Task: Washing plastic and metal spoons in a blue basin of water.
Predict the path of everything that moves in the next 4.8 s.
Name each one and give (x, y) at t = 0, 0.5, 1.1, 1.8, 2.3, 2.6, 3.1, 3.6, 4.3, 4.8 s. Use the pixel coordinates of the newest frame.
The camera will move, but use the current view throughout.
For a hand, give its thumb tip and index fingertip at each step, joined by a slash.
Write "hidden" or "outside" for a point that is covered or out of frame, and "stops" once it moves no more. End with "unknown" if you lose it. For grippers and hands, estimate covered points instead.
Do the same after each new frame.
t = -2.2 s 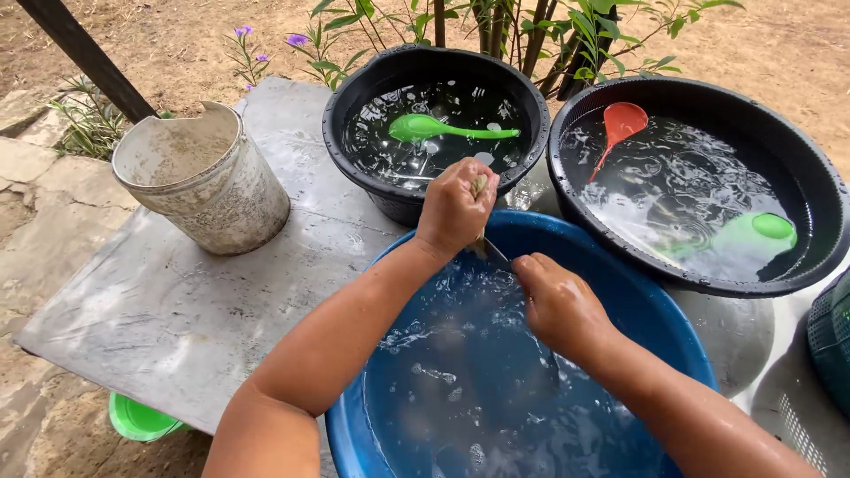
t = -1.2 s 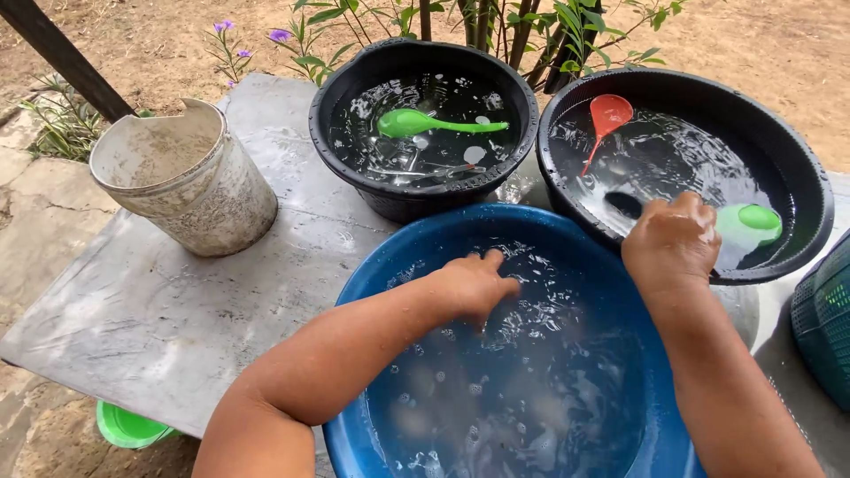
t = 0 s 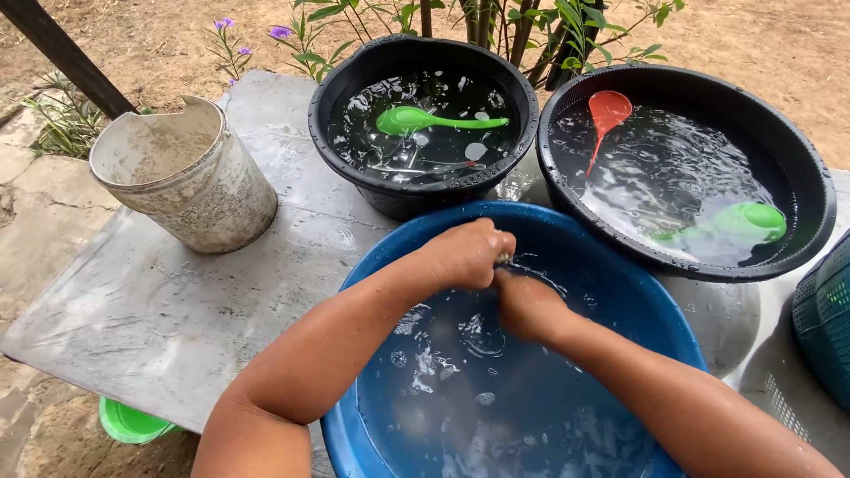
yellowish scrubbing cloth: (502, 259) (489, 209) hidden hidden hidden hidden hidden hidden hidden (493, 241)
metal spoon: (503, 272) (542, 220) (518, 279) (559, 227) hidden hidden hidden hidden hidden hidden
left hand: (484, 276)/(504, 263) (498, 219)/(493, 203) (479, 274)/(490, 270) (517, 215)/(502, 214) (494, 356)/(512, 301) (482, 326)/(493, 321) (472, 305)/(485, 298) (464, 303)/(468, 295) (506, 264)/(509, 256) (517, 209)/(498, 210)
right hand: (507, 306)/(495, 292) (530, 236)/(537, 232) (541, 274)/(540, 268) (582, 261)/(580, 264) (602, 229)/(609, 224) (536, 300)/(532, 289) (506, 308)/(497, 292) (483, 309)/(480, 275) (497, 292)/(487, 284) (503, 273)/(495, 287)

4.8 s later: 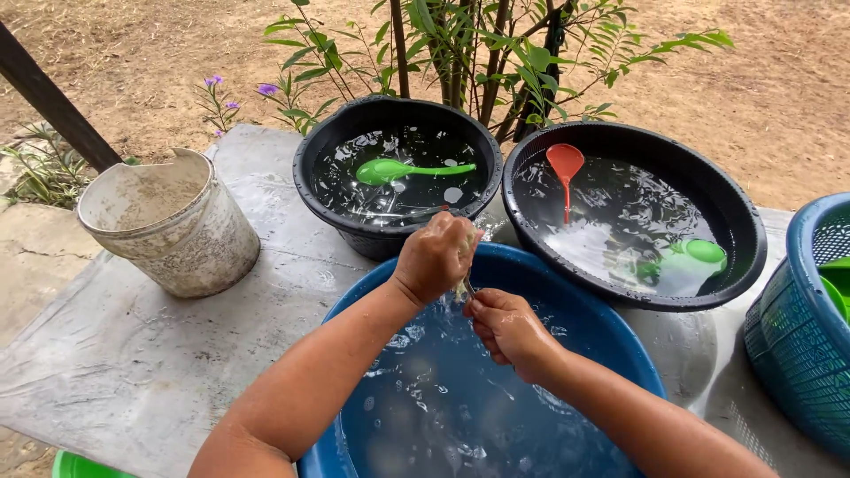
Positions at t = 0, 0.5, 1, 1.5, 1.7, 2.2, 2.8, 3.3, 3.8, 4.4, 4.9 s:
yellowish scrubbing cloth: (464, 272) (442, 285) hidden hidden hidden hidden (444, 342) (480, 297) (466, 256) (461, 315) (455, 329)
metal spoon: (470, 291) (503, 255) hidden hidden hidden hidden hidden hidden hidden hidden hidden
metal spoon with red-tipped handle: hidden hidden hidden hidden hidden hidden (485, 349) (496, 366) (476, 302) (624, 312) hidden
left hand: (484, 242)/(467, 243) (462, 260)/(451, 258) (462, 471)/(489, 415) (481, 371)/(480, 369) (474, 347)/(478, 348) (493, 305)/(483, 304) (474, 338)/(459, 309) (475, 300)/(479, 288) (472, 256)/(458, 252) (453, 320)/(459, 313) (500, 422)/(506, 417)
right hand: (475, 303)/(468, 317) (540, 282)/(535, 260) (564, 263)/(570, 252) (500, 329)/(493, 322) (500, 335)/(488, 318) (482, 321)/(493, 283) (479, 340)/(471, 324) (472, 319)/(469, 324) (478, 316)/(472, 316) (565, 262)/(567, 237) (548, 266)/(553, 254)

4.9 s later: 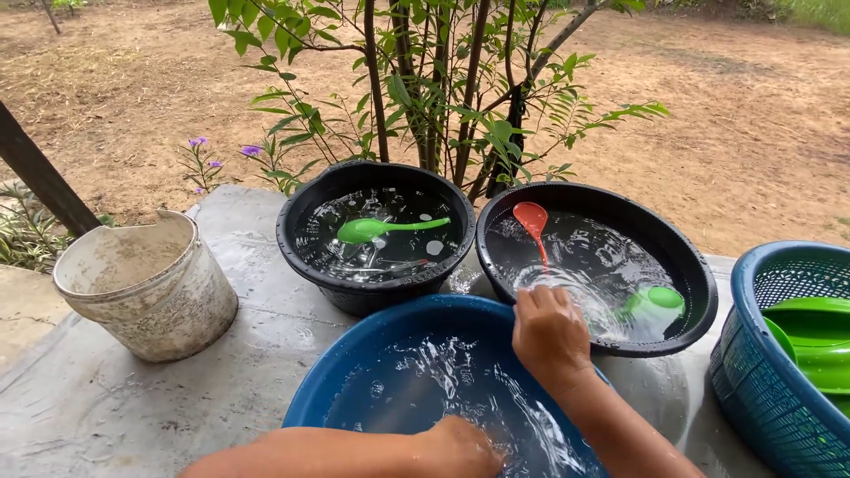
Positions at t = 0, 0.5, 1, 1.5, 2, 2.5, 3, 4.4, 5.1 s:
yellowish scrubbing cloth: (438, 372) (433, 387) (427, 403) (429, 367) (455, 322) hidden hidden (451, 390) hidden
metal spoon with red-tipped handle: hidden hidden hidden (484, 405) (502, 404) (464, 333) (453, 339) hidden hidden
left hand: (485, 468)/(490, 462) (455, 415)/(460, 414) (455, 384)/(462, 376) (445, 340)/(442, 332) (472, 312)/(462, 314) (462, 303)/(453, 304) (464, 292)/(450, 298) (471, 348)/(469, 347) (448, 393)/(463, 360)
right hand: (525, 308)/(528, 295) (479, 384)/(476, 377) (463, 362)/(467, 358) (453, 355)/(462, 315) (464, 347)/(459, 353) (462, 341)/(461, 326) (456, 347)/(446, 349) (467, 376)/(455, 355) (476, 359)/(476, 365)

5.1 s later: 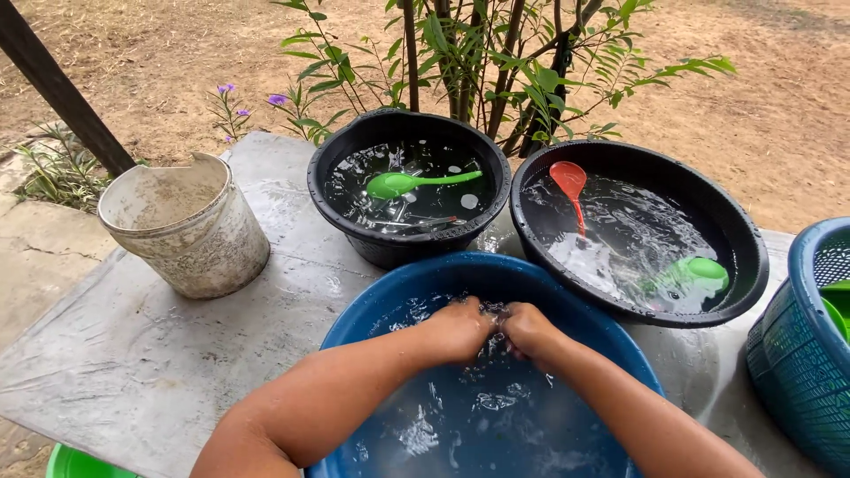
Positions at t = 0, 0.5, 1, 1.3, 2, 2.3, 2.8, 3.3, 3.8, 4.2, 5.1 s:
yellowish scrubbing cloth: hidden hidden (482, 264) (464, 307) hidden hidden hidden hidden hidden hidden hidden
metal spoon: (497, 316) (493, 309) (488, 300) (524, 282) (590, 250) (578, 248) hidden hidden hidden hidden hidden
left hand: (467, 353)/(484, 323) (511, 287)/(501, 283) (504, 264)/(485, 261) (493, 282)/(486, 288) (456, 346)/(465, 333) (466, 383)/(479, 374) outside/(479, 454) (451, 391)/(456, 388) (467, 331)/(474, 315) (464, 355)/(477, 343) (472, 337)/(489, 327)
right hand: (496, 324)/(496, 329) (493, 315)/(493, 312) (495, 307)/(487, 295) (496, 325)/(490, 316) (608, 272)/(612, 270) (553, 275)/(562, 268) (531, 378)/(523, 361) (549, 454)/(536, 435) (516, 356)/(501, 342) (503, 330)/(493, 308) (504, 358)/(489, 353)

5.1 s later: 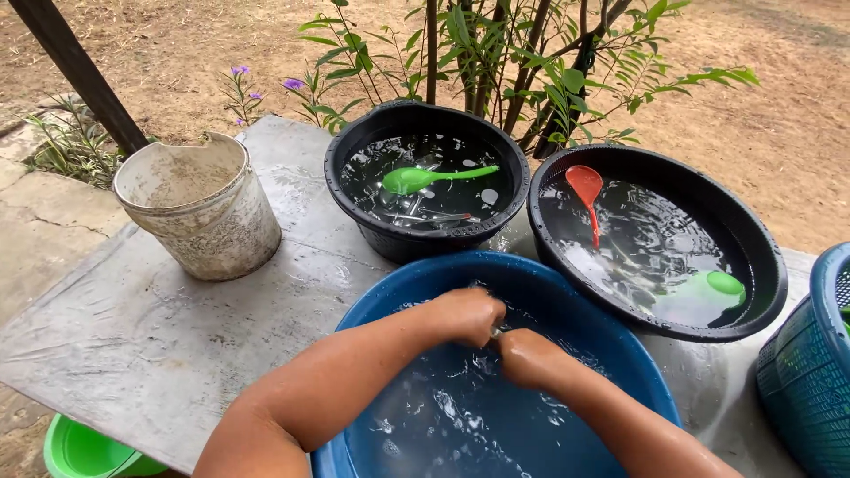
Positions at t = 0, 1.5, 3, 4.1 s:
metal spoon: (498, 332) (579, 262) hidden hidden
left hand: (480, 338)/(498, 328) (480, 268)/(482, 256) (476, 328)/(481, 317) (486, 299)/(488, 295)
right hand: (511, 360)/(495, 354) (599, 291)/(601, 290) (447, 418)/(437, 406) (489, 314)/(493, 313)

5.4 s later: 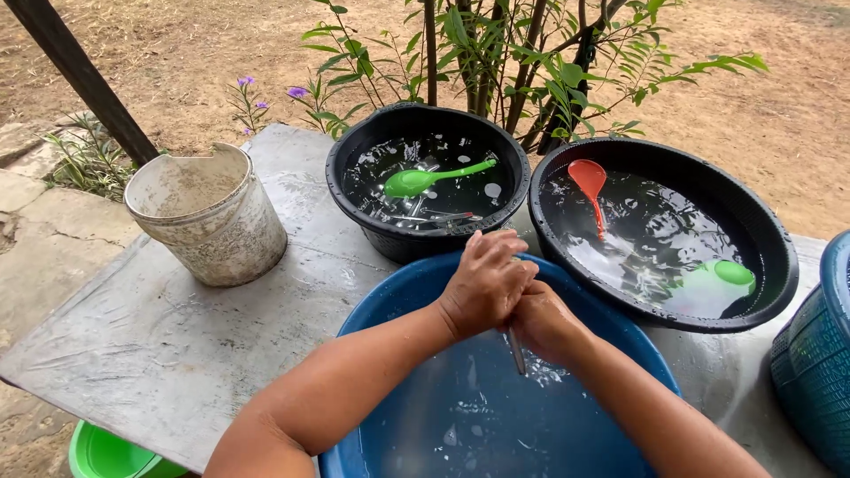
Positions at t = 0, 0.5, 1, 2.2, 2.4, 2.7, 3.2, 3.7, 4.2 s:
yellowish scrubbing cloth: hidden hidden (464, 358) hidden hidden hidden hidden (410, 313) hidden
metal spoon: (514, 345) (503, 268) hidden (507, 284) (596, 252) hidden hidden hidden hidden
left hand: (526, 274)/(525, 260) (497, 228)/(482, 234) (512, 326)/(499, 323) (512, 242)/(490, 251) (498, 234)/(478, 244) (512, 319)/(496, 300) (457, 346)/(464, 342) (462, 341)/(466, 334) (488, 310)/(494, 305)
right hand: (502, 298)/(495, 293) (519, 293)/(516, 272) (524, 361)/(515, 354) (511, 301)/(509, 310) (589, 276)/(582, 273) (605, 273)/(609, 271) (506, 365)/(506, 352) (498, 361)/(493, 356) (505, 324)/(496, 328)

